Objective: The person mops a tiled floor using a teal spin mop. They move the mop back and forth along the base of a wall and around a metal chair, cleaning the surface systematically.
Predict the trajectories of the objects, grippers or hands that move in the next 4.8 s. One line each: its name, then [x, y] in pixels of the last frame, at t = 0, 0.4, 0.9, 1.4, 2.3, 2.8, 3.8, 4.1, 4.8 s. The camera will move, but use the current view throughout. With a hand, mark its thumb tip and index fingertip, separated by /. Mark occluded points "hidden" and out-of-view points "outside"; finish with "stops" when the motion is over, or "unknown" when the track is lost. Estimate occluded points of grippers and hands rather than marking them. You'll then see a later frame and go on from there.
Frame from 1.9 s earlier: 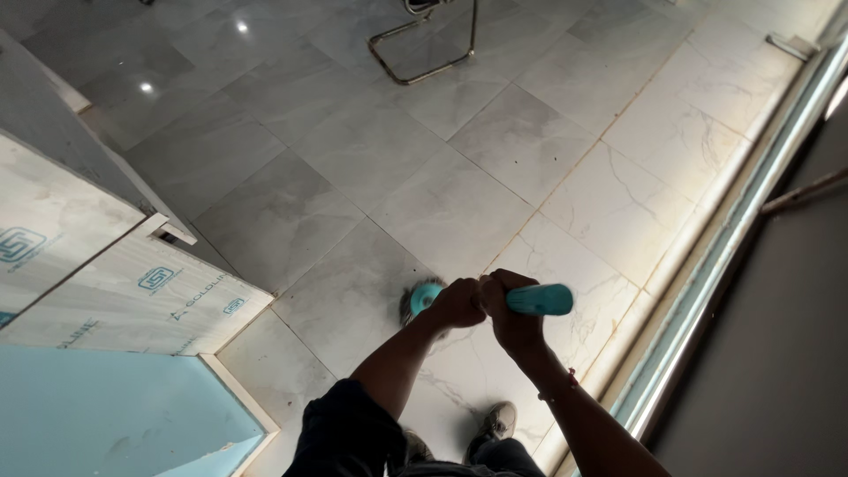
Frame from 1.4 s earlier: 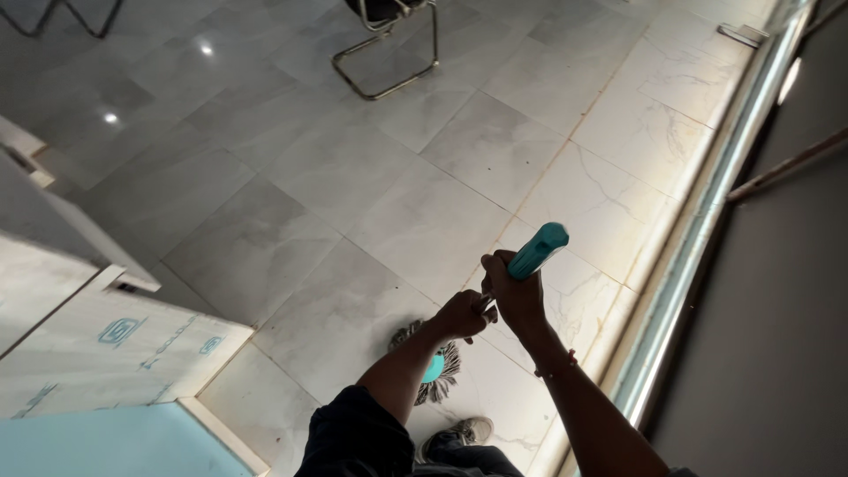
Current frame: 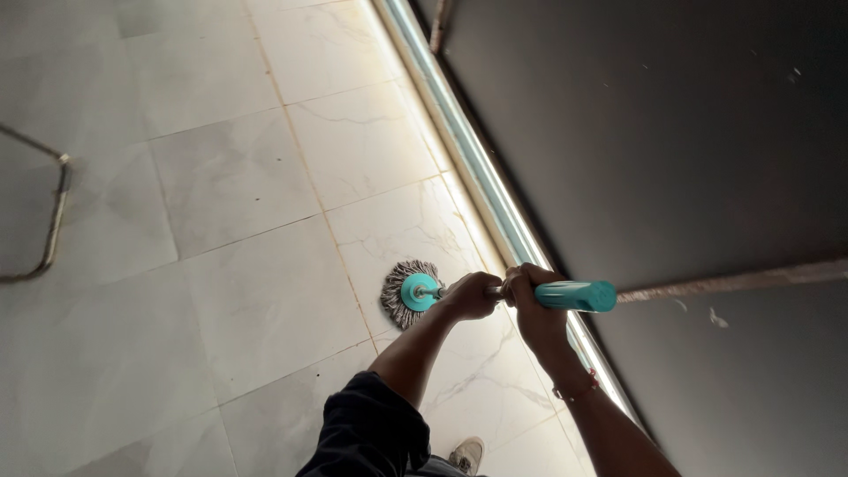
teal spin mop: [496, 291] [550, 361] [561, 404] [525, 363] outside [555, 383] outside [588, 421] [492, 356]
left hand: [490, 299]/[499, 300] [541, 366]/[548, 364] [560, 403]/[557, 405] [515, 357]/[518, 356] outside [546, 374]/[547, 377] [636, 476]/[626, 472] [572, 420]/[581, 418] [512, 365]/[515, 354]
right hand: [512, 270]/[510, 295] [577, 338]/[571, 363] [579, 378]/[582, 410] [539, 379]/[538, 399] [670, 473]/outside [580, 393]/[588, 424] outside [608, 430]/[622, 463] [490, 366]/[502, 385]

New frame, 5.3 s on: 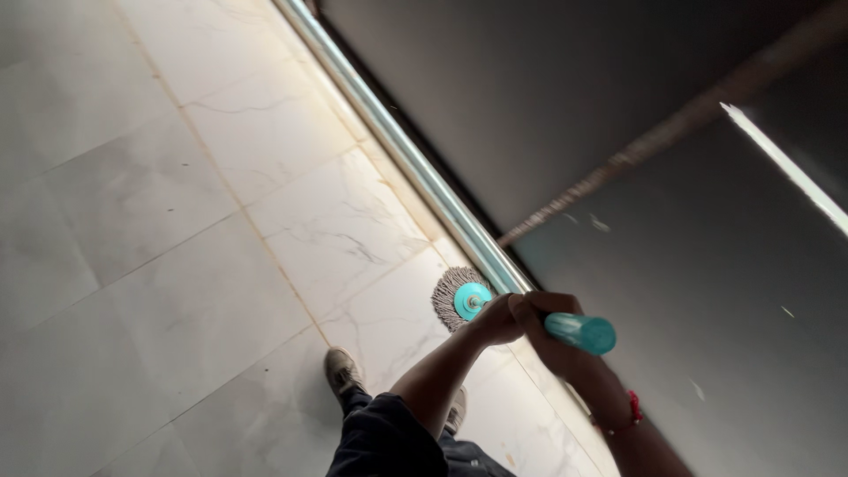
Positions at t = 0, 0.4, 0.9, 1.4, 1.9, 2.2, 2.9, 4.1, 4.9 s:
teal spin mop: [517, 314] [588, 359] [494, 353] [404, 380] [342, 401] [318, 398] [328, 404] [285, 417] [272, 441]
left hand: [529, 318]/[527, 318] [590, 369]/[593, 367] [501, 353]/[499, 348] [410, 380]/[414, 374] [364, 383]/[360, 375] [334, 379]/[333, 380] [345, 389]/[343, 389] [312, 398]/[312, 390] [306, 402]/[309, 388]
right hand: [515, 310]/[520, 332] [600, 343]/[597, 368] [494, 354]/[500, 375] [391, 369]/[400, 390] [313, 430]/[331, 439] [286, 428]/[311, 443] [297, 409]/[319, 428] [242, 439]/[273, 453] outside

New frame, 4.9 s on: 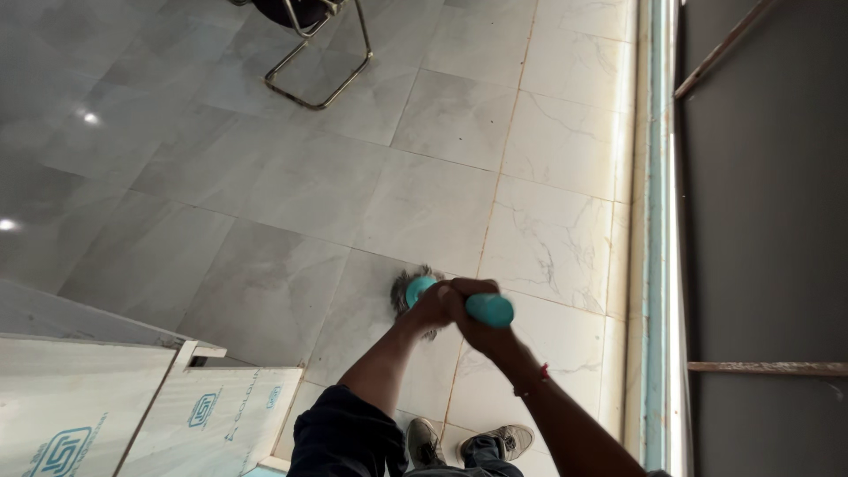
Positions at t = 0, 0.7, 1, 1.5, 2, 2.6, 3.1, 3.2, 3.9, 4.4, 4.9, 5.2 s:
teal spin mop: [448, 299] [457, 314] [469, 324] [519, 354] [566, 395] [546, 385] [495, 364] [476, 361] [414, 372] [412, 386] [428, 407] [485, 388]
left hand: [465, 305]/[473, 299] [460, 328]/[466, 330] [469, 329]/[481, 327] [521, 354]/[521, 355] [563, 387]/[562, 387] [540, 378]/[542, 381] [504, 347]/[507, 343] [491, 355]/[495, 347] [424, 367]/[420, 371] [423, 387]/[421, 389] [423, 414]/[430, 410] [484, 375]/[487, 374]
right hand: [443, 291]/[444, 303] [453, 269]/[462, 290] [468, 302]/[477, 328] [524, 344]/[535, 372] [579, 372]/[587, 404] [561, 385]/[568, 412] [497, 378]/[495, 373] [473, 375]/[480, 389] [390, 345]/[411, 367] [402, 345]/[420, 370] [437, 372]/[453, 400] [502, 386]/[508, 421]

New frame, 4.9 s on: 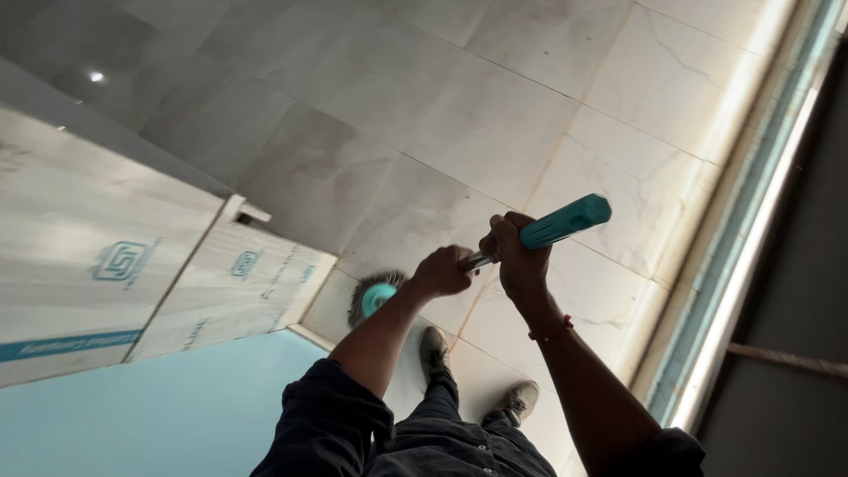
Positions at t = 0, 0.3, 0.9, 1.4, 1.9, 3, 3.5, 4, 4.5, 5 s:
teal spin mop: [474, 261] [533, 253] [642, 291] [701, 291] [759, 365] [759, 448] outside outside outside [695, 459]
left hand: [465, 274]/[471, 273] [531, 252]/[533, 251] [632, 304]/[619, 310] [675, 292]/[684, 291] [725, 360]/[725, 359] [738, 444]/[722, 438] outside outside outside/[694, 472] [692, 470]/[667, 436]
right hand: [495, 220]/[505, 247] [558, 238]/[556, 268] [692, 249]/[690, 276] [766, 270]/[755, 303] outside/[839, 380] [821, 439]/[811, 473] outside outside outside [740, 470]/outside

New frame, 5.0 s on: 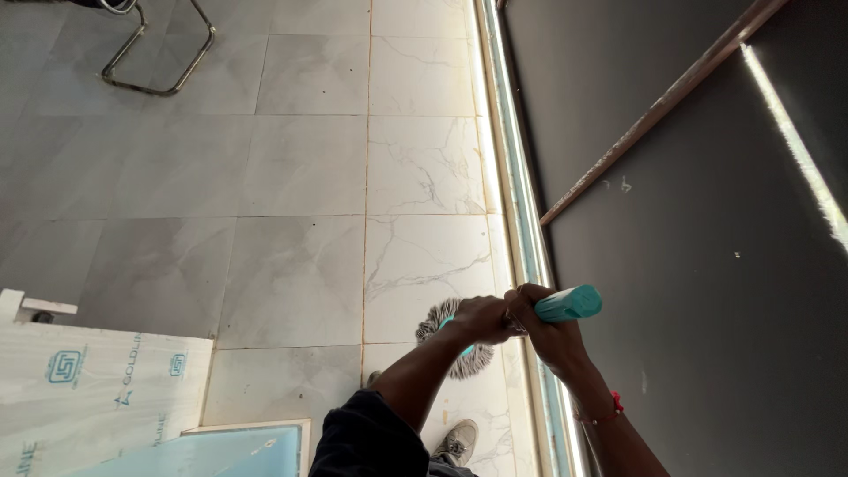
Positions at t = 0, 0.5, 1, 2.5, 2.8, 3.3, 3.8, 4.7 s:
teal spin mop: [510, 319] [435, 261] [440, 250] [433, 306] [436, 345] [430, 343] [423, 340] [372, 387]
left hand: [527, 335]/[507, 325] [452, 278]/[434, 288] [456, 267]/[442, 270] [446, 294]/[440, 291] [437, 345]/[430, 351] [431, 343]/[429, 338] [423, 340]/[423, 334] [377, 380]/[371, 370]
right hand: [510, 296]/[512, 318] [421, 221]/[429, 248] [431, 216]/[433, 239] [420, 299]/[446, 305] [419, 327]/[443, 337] [426, 331]/[452, 344] [417, 328]/[439, 343] [369, 390]/[392, 401]

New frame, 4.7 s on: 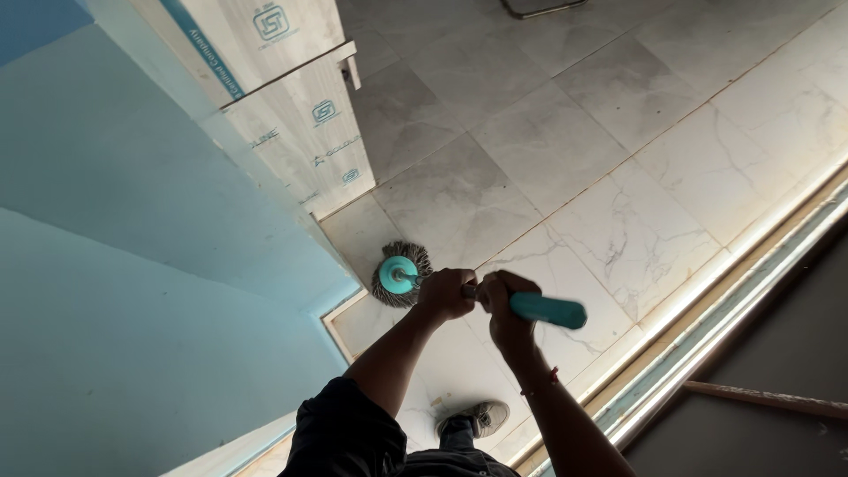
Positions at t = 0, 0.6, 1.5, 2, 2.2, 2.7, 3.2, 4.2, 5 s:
teal spin mop: [473, 291] [464, 239] [447, 203] [481, 239] [448, 258] [453, 285] [508, 358] [530, 417] [572, 395]
left hand: [468, 300]/[471, 291] [455, 256]/[459, 250] [438, 222]/[448, 216] [480, 256]/[477, 253] [447, 274]/[444, 277] [452, 302]/[463, 298] [508, 373]/[502, 370] [539, 434]/[536, 427] [572, 409]/[572, 402]
right hand: [489, 277]/[492, 302] [477, 214]/[485, 234] [459, 165]/[462, 187] [494, 198]/[500, 218] [452, 218]/[462, 237] [451, 243]/[458, 267] [525, 329]/[511, 356] [546, 414]/[535, 446] [585, 391]/[568, 411]

